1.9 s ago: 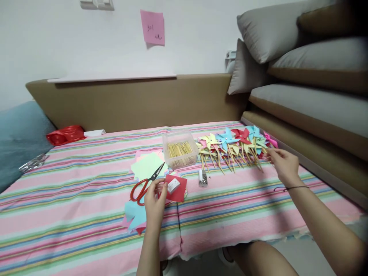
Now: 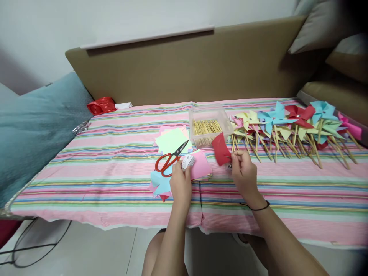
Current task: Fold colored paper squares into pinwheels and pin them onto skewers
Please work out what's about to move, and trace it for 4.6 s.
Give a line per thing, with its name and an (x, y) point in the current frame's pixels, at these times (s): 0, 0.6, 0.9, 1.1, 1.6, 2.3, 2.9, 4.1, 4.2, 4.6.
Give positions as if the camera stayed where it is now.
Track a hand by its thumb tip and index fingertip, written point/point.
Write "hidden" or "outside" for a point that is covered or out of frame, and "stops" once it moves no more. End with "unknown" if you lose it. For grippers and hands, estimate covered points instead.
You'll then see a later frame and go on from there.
red paper square (folded into a pinwheel): (221, 150) (231, 149) (218, 153) (210, 157) (225, 161) (221, 166) (221, 172) (217, 167) (218, 167) (223, 180)
small white eraser: (187, 162) (202, 162) stops
left hand: (188, 166)/(185, 161) (206, 163)/(209, 158) (208, 159)/(215, 158) (207, 160)/(210, 158) (220, 166)/(218, 163) (218, 165)/(214, 163) (222, 169)/(219, 172) (221, 167)/(210, 160) (221, 167)/(211, 160) (214, 164)/(211, 163)
right hand: (233, 155)/(232, 157) (239, 158)/(234, 157) (218, 174)/(211, 173) (224, 169)/(218, 165) (238, 163)/(242, 155) (238, 168)/(235, 169) (230, 172)/(230, 171) (225, 166)/(234, 153) (226, 165)/(235, 151) (227, 176)/(227, 154)

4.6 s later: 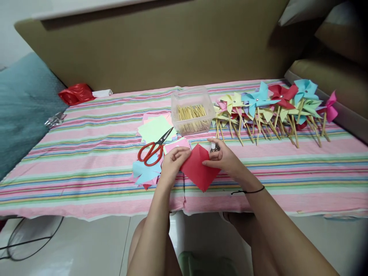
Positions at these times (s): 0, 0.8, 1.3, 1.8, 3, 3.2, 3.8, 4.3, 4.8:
red paper square (folded into a pinwheel): (200, 166) (203, 170) (202, 170) (202, 170) (198, 161) (197, 161) (197, 162) (199, 161) (202, 155)
left hand: (191, 151)/(190, 151) (199, 162)/(199, 157) (201, 163)/(195, 160) (202, 164)/(194, 159) (198, 154)/(185, 147) (196, 154)/(184, 146) (197, 155)/(184, 146) (195, 152)/(185, 147) (191, 152)/(176, 143)
right hand: (203, 162)/(206, 141) (203, 164)/(206, 142) (202, 164)/(205, 142) (201, 163)/(205, 142) (200, 154)/(210, 139) (198, 155)/(210, 142) (199, 155)/(210, 142) (201, 155)/(211, 142) (205, 150)/(217, 140)

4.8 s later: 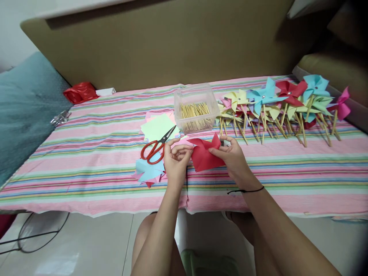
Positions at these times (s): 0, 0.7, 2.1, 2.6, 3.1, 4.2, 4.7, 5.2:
red paper square (folded into a pinwheel): (205, 153) (206, 154) (208, 153) (204, 157) (204, 157) (203, 159) (190, 151) (189, 149)
left hand: (194, 150)/(180, 141) (203, 154)/(188, 146) (204, 155)/(197, 151) (204, 154)/(189, 155) (203, 154)/(186, 154) (203, 156)/(188, 152) (188, 148)/(182, 147) (187, 147)/(174, 147)
right hand: (209, 148)/(221, 139) (208, 150)/(219, 138) (209, 149)/(222, 137) (206, 152)/(216, 139) (205, 152)/(217, 140) (205, 155)/(215, 141) (214, 145)/(211, 129) (196, 162)/(196, 160)

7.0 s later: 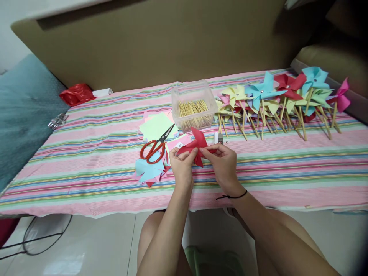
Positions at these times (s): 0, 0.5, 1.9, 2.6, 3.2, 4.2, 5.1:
red paper square (folded into a pinwheel): (197, 146) (197, 146) (204, 154) (202, 151) (199, 147) stops
small metal pin: (227, 142) hidden hidden (227, 141) (233, 135) (203, 152) (203, 153)
right hand: (201, 149)/(204, 150) (200, 149)/(217, 133) (211, 148)/(218, 133) (229, 142)/(227, 144) (235, 133)/(235, 134) (204, 151)/(204, 152) (204, 152)/(205, 154)

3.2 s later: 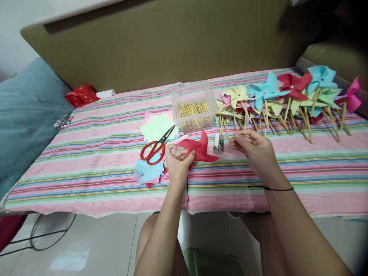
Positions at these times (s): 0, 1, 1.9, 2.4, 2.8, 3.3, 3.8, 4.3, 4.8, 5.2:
red paper square (folded into a pinwheel): (198, 150) (197, 149) (197, 149) (198, 151) (201, 150) (204, 152) (207, 154) (208, 157) (210, 157) (211, 158)
small metal pin: (233, 137) (202, 154) (202, 155) (203, 155) (205, 156) (204, 157) hidden hidden hidden hidden
left hand: (195, 151)/(176, 150) (198, 153)/(180, 149) (201, 154)/(182, 149) (202, 156)/(183, 151) (203, 158)/(185, 151) (204, 157)/(184, 150) (204, 156)/(187, 150) (205, 159)/(190, 150) (205, 160)/(190, 154) (206, 159)/(190, 153)
right hand: (235, 135)/(235, 136) (203, 153)/(203, 154) (203, 155)/(204, 157) (203, 154)/(204, 156) (205, 155)/(207, 156) (206, 156)/(219, 147) (207, 157)/(221, 141) (206, 157)/(221, 141) stops

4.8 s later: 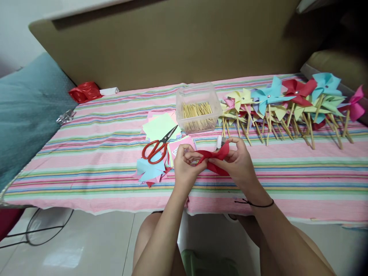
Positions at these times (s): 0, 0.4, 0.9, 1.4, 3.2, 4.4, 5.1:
red paper square (folded into a pinwheel): (213, 158) (214, 159) (209, 154) (209, 156) (189, 160) (174, 205) hidden
left hand: (208, 161)/(193, 154) (209, 160)/(193, 154) (207, 156)/(189, 149) (211, 158)/(194, 148) (182, 157)/(174, 149) (170, 199)/(154, 170) unknown

